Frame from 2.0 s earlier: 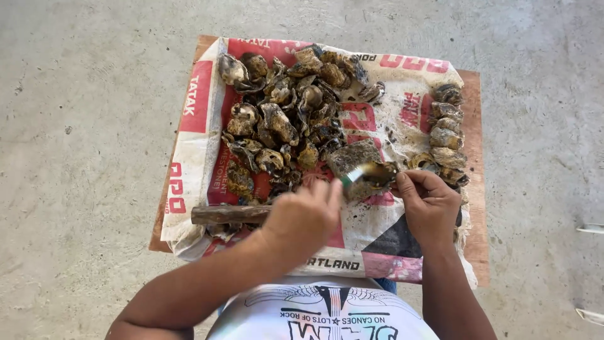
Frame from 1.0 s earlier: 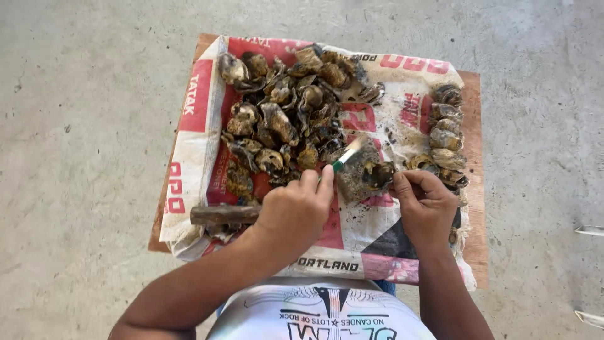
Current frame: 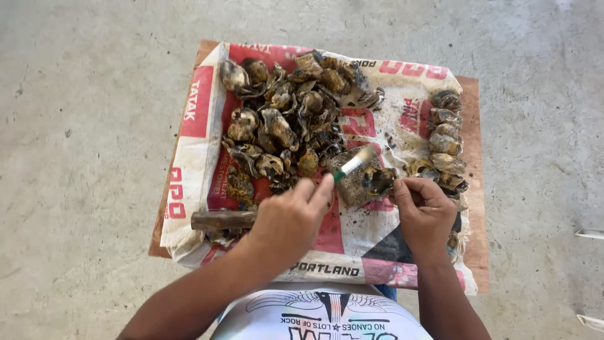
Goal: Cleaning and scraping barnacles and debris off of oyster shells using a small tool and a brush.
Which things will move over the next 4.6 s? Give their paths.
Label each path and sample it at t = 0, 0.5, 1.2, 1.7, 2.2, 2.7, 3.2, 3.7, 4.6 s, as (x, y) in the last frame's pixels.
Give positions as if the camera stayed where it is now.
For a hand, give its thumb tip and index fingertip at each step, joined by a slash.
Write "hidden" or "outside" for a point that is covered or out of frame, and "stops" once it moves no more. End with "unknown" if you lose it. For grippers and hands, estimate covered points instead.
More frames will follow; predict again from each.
green-handled paintbrush: (339, 175) (347, 195) (338, 166) (355, 197) (343, 181) (341, 189) (338, 181) (330, 176) (335, 195)
left hand: (314, 204)/(327, 176) (316, 215)/(332, 190) (318, 200)/(329, 176) (329, 218)/(343, 191) (325, 207)/(331, 182) (314, 206)/(329, 182) (310, 205)/(325, 179) (305, 207)/(319, 181) (316, 217)/(322, 192)
right hand: (399, 180)/(400, 180) (398, 183)/(398, 181) (399, 183)/(399, 180) (399, 184)/(399, 183) (399, 184)/(399, 183) (399, 184)/(398, 182) (399, 183)/(399, 182) (401, 183)/(401, 182) (397, 206)/(397, 194)

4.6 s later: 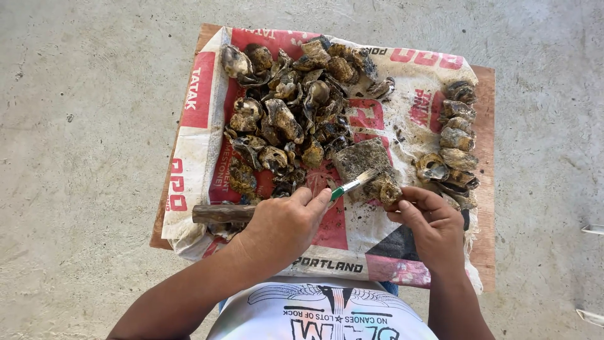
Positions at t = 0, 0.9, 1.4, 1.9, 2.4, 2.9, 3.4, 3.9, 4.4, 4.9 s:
green-handled paintbrush: (338, 193) (339, 179) (340, 174) (349, 194) (326, 168) (352, 201) (338, 175) (343, 184) (350, 178) (333, 179)
left hand: (318, 216)/(325, 190) (317, 203)/(325, 176) (320, 191)/(324, 170) (329, 208)/(329, 190) (312, 198)/(318, 177) (322, 212)/(335, 189) (321, 199)/(326, 174) (318, 200)/(328, 177) (322, 198)/(333, 174) (311, 208)/(324, 182)
right hand: (402, 204)/(402, 191) (398, 196)/(404, 184) (390, 195)/(399, 186) (395, 192)/(402, 176) (402, 188)/(401, 178) (403, 188)/(402, 178) (402, 188)/(401, 179) (409, 187)/(404, 181) (402, 194)/(403, 185) (400, 196)/(404, 187)

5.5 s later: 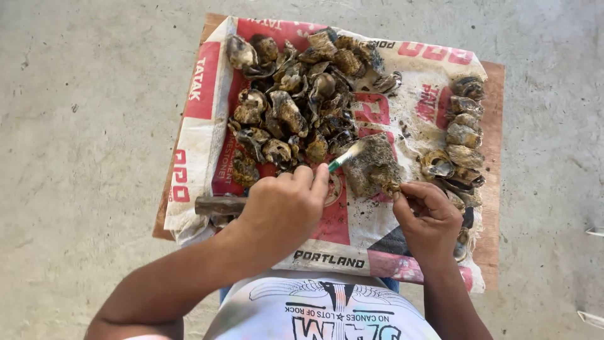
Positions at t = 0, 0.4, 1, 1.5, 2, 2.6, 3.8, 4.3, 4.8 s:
green-handled paintbrush: (333, 166) (352, 166) (359, 178) (338, 182) (353, 178) (337, 171) (340, 187) (361, 192) (333, 167)
yellowish oyster shell: (385, 179) (384, 181) (384, 183) (383, 185) (384, 182) (387, 183) (396, 164) (401, 162) (406, 161)
left hand: (312, 197)/(322, 170) (325, 196)/(338, 167) (325, 207)/(341, 176) (314, 206)/(328, 178) (320, 202)/(335, 176) (312, 198)/(325, 174) (311, 216)/(331, 185) (321, 212)/(337, 184) (308, 197)/(323, 167)
right hand: (400, 193)/(403, 186) (399, 195)/(401, 187) (397, 197)/(399, 189) (397, 200)/(398, 191) (399, 194)/(400, 184) (411, 182)/(407, 178) (419, 168)/(416, 163) (424, 163)/(421, 158) (429, 171)/(429, 164)

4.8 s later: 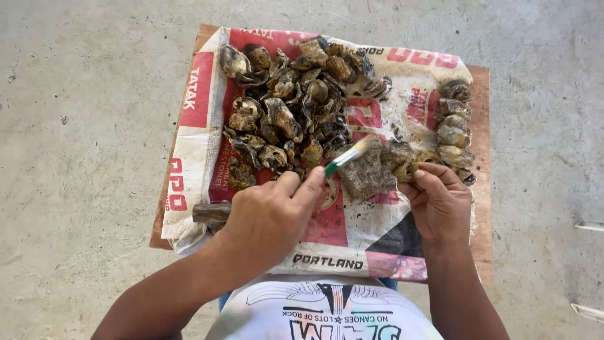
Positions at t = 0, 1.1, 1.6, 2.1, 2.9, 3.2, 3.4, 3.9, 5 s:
green-handled paintbrush: (330, 169) (349, 186) (327, 182) (335, 192) (339, 171) (340, 174) (331, 168) (297, 170) (269, 163)
yellowish oyster shell: (401, 162) (386, 178) (378, 178) (375, 185) (376, 184) (376, 184) (375, 181) (456, 143) (450, 96)
left hand: (306, 199)/(320, 169) (324, 204)/(325, 181) (310, 201)/(310, 180) (312, 203)/(318, 182) (314, 197)/(323, 170) (316, 215)/(326, 176) (308, 196)/(321, 173) (282, 196)/(284, 173) (256, 190)/(255, 165)
right hand: (423, 172)/(424, 166) (402, 187)/(405, 178) (389, 196)/(390, 190) (381, 199)/(390, 173) (385, 199)/(392, 174) (386, 197)/(391, 177) (382, 198)/(389, 176) (470, 163)/(481, 141) (456, 97)/(468, 99)

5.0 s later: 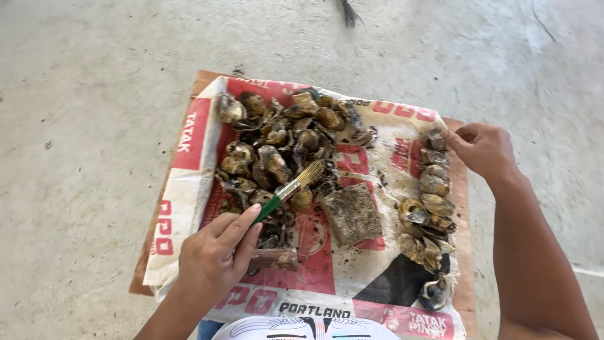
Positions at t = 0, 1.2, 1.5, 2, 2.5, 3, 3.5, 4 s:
green-handled paintbrush: (271, 204) (257, 200) (253, 199) (253, 208) stops
wooden stick: (264, 258) (264, 258) (264, 258) (256, 240) (319, 230) (332, 225) (331, 222) (334, 227)
dark oyster shell: (433, 141) (371, 189) (365, 215) (369, 217) (372, 224) (373, 226) (374, 224) (378, 227)
left hand: (257, 229)/(257, 206) (237, 220)/(242, 208) (234, 214)/(237, 199) (244, 255)/(242, 226) (313, 264)/(304, 223) (327, 257)/(316, 219) (328, 252)/(318, 214) (328, 259)/(318, 217)
right hand: (445, 136)/(456, 138) (388, 180)/(384, 172) (380, 210)/(380, 196) (367, 228)/(382, 200) (364, 231)/(380, 208) stops

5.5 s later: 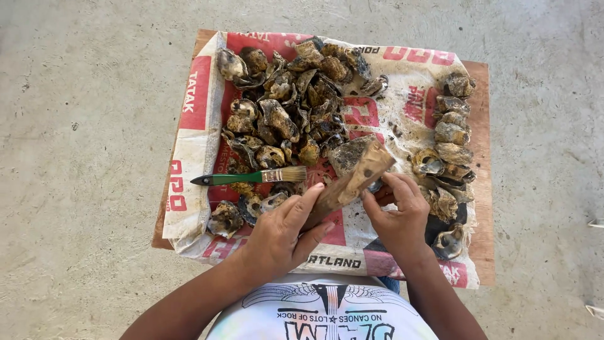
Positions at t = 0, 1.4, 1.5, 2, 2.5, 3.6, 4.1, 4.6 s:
green-handled paintbrush: (251, 177) (251, 177) (251, 177) (251, 177) (251, 177) (251, 177) (258, 175) (329, 181)
wooden stick: (337, 194) (342, 190) (339, 190) (327, 187) (255, 148) (268, 197) (275, 223) (275, 223)
dark oyster shell: (376, 183) (374, 184) (372, 183) (365, 175) (364, 172) (377, 177) (376, 166) (378, 165)
left hand: (330, 230)/(318, 182) (330, 226)/(318, 180) (329, 216)/(319, 178) (328, 214)/(318, 177) (254, 176)/(241, 140) (262, 214)/(255, 189) (239, 186)/(243, 168) (317, 196)/(319, 181)
right hand: (367, 192)/(379, 175) (364, 188)/(374, 175) (364, 187)/(375, 173) (361, 187)/(375, 168) (366, 193)/(378, 173) (392, 176)/(381, 160) (382, 178)/(385, 150) (376, 180)/(385, 152)

